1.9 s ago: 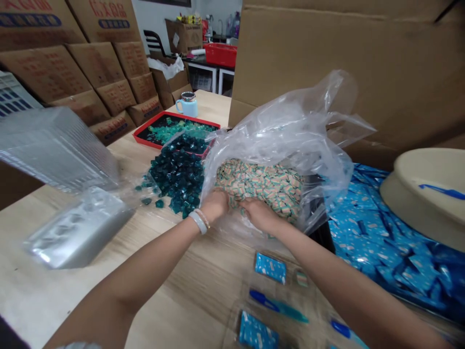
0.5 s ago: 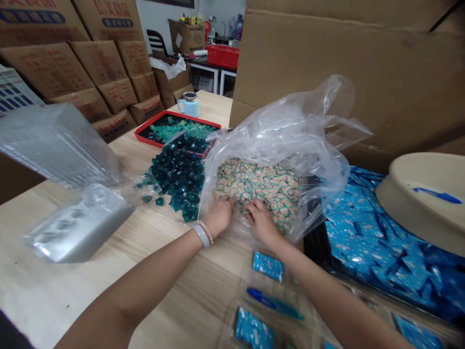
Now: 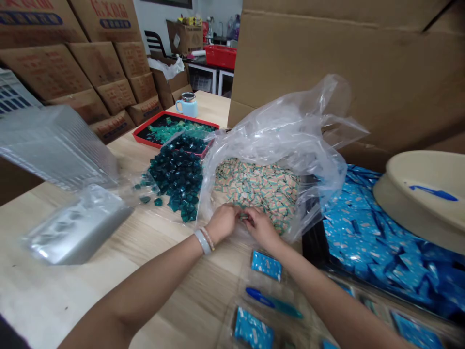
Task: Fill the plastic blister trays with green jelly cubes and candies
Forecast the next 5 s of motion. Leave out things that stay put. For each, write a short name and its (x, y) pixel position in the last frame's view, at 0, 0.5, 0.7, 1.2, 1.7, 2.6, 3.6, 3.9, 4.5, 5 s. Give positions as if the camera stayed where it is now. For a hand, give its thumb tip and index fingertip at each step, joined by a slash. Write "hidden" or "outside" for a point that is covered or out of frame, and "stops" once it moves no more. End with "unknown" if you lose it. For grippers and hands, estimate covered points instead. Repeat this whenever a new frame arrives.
right hand: (247, 220)/(242, 217) (249, 217)/(243, 215) (245, 210)/(237, 209) (247, 215)/(238, 212) (245, 215)/(238, 210) unknown

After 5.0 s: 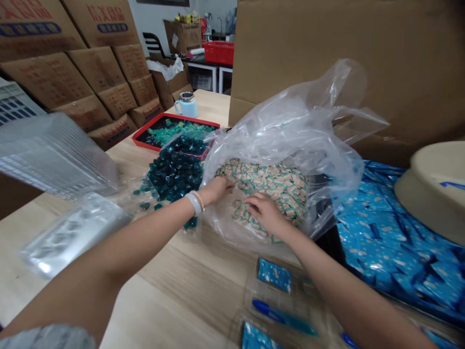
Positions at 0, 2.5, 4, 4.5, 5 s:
beige and green wrapped candy: (232, 184) hidden outside outside outside

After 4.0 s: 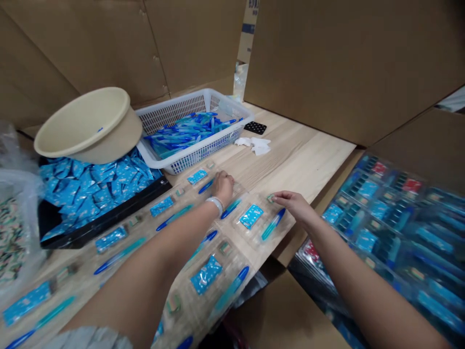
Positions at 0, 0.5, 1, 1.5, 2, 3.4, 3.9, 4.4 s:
beige and green wrapped candy: (272, 198) (264, 201) (265, 200) (266, 204) (262, 205) hidden hidden hidden
left hand: (232, 181)/(235, 185) (261, 213)/(261, 212) (257, 215)/(257, 215) (260, 206)/(260, 207) (257, 206)/(261, 202) unknown

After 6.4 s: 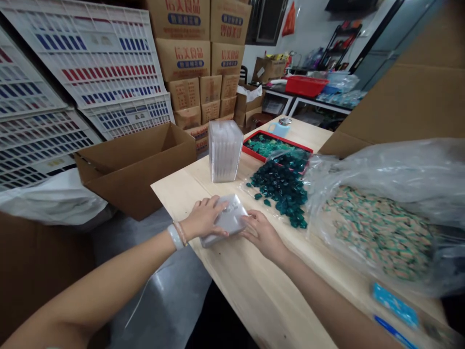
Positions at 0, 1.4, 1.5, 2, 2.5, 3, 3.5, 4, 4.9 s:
short stack of clear blister trays: (224, 219) (225, 212) (220, 213) (219, 209) (223, 211) (220, 208) (223, 211) (219, 204) (221, 199)
clear blister tray: (232, 213) (280, 246) (314, 273) (314, 273) (314, 273) (314, 273) (314, 273) (314, 273) hidden
clear blister tray: hidden hidden (226, 210) (225, 207) (267, 274) (264, 269) stops
clear blister tray: hidden hidden hidden hidden hidden (221, 202) (284, 228) (272, 224) hidden
clear blister tray: hidden hidden hidden hidden hidden hidden hidden (222, 201) (270, 237)
left hand: (229, 237)/(229, 203) (224, 230)/(227, 210) (223, 229)/(227, 209) (220, 229)/(219, 227) (221, 230)/(224, 206) (219, 226)/(223, 213) (218, 225)/(221, 198) (219, 223)/(221, 198) (219, 217)/(221, 189)
right hand: (243, 231)/(240, 217) (254, 244)/(254, 242) (233, 221)/(233, 223) (229, 222)/(227, 226) (275, 287)/(274, 289) (228, 220)/(228, 223) (295, 246)/(295, 255) (226, 216)/(229, 219) (283, 268)/(279, 275)

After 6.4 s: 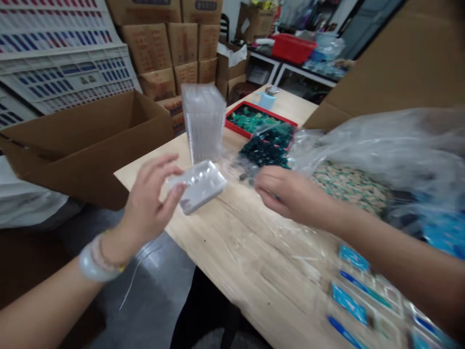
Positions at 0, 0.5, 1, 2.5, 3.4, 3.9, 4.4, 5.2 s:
clear blister tray: (243, 173) (236, 229) (220, 238) (202, 212) stops
green jelly cube: hidden hidden hidden (266, 179) (272, 200) (259, 210) (258, 208) (256, 204)
left hand: (199, 200)/(203, 184) (254, 228)/(260, 219) (232, 237)/(233, 239) (263, 180)/(267, 169) (275, 197)/(269, 203) (249, 214)/(255, 211) (260, 213)/(262, 204) (255, 227)/(255, 214)
right hand: (256, 202)/(254, 207) outside (256, 255)/(255, 233) (268, 174)/(268, 179) (271, 198)/(269, 199) (263, 210)/(258, 213) (262, 211)/(259, 211) (262, 217)/(259, 214)

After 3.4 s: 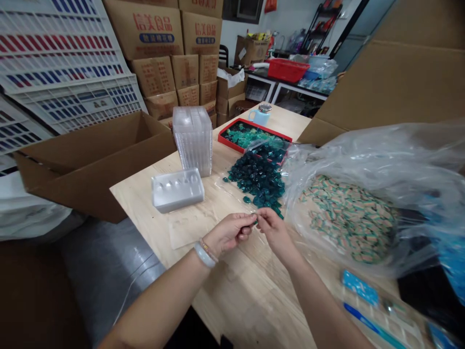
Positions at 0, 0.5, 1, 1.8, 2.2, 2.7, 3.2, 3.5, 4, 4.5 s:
green jelly cube: (256, 219) (248, 229) (247, 226) (245, 222) stops
green jelly cube: hidden hidden hidden (252, 232) (242, 229) stops
handful of green jelly cubes: hidden hidden hidden hidden hidden hidden (246, 190) (252, 187) (259, 200) (254, 210)
left hand: (257, 217)/(253, 223) (237, 233)/(244, 230) (245, 233)/(249, 223) (240, 248)/(241, 234) (234, 243)/(242, 234) (228, 185)/(230, 183) (241, 186)/(245, 180) (254, 181)/(256, 182) (261, 190)/(261, 195) (238, 189)/(242, 190)
right hand: (256, 217)/(255, 218) (252, 229)/(247, 232) (251, 231)/(249, 229) (249, 238)/(246, 233) (245, 233)/(244, 224) (245, 186)/(243, 185) (248, 186)/(246, 187) (256, 183)/(257, 185) (262, 196)/(265, 199) (258, 212)/(262, 216)

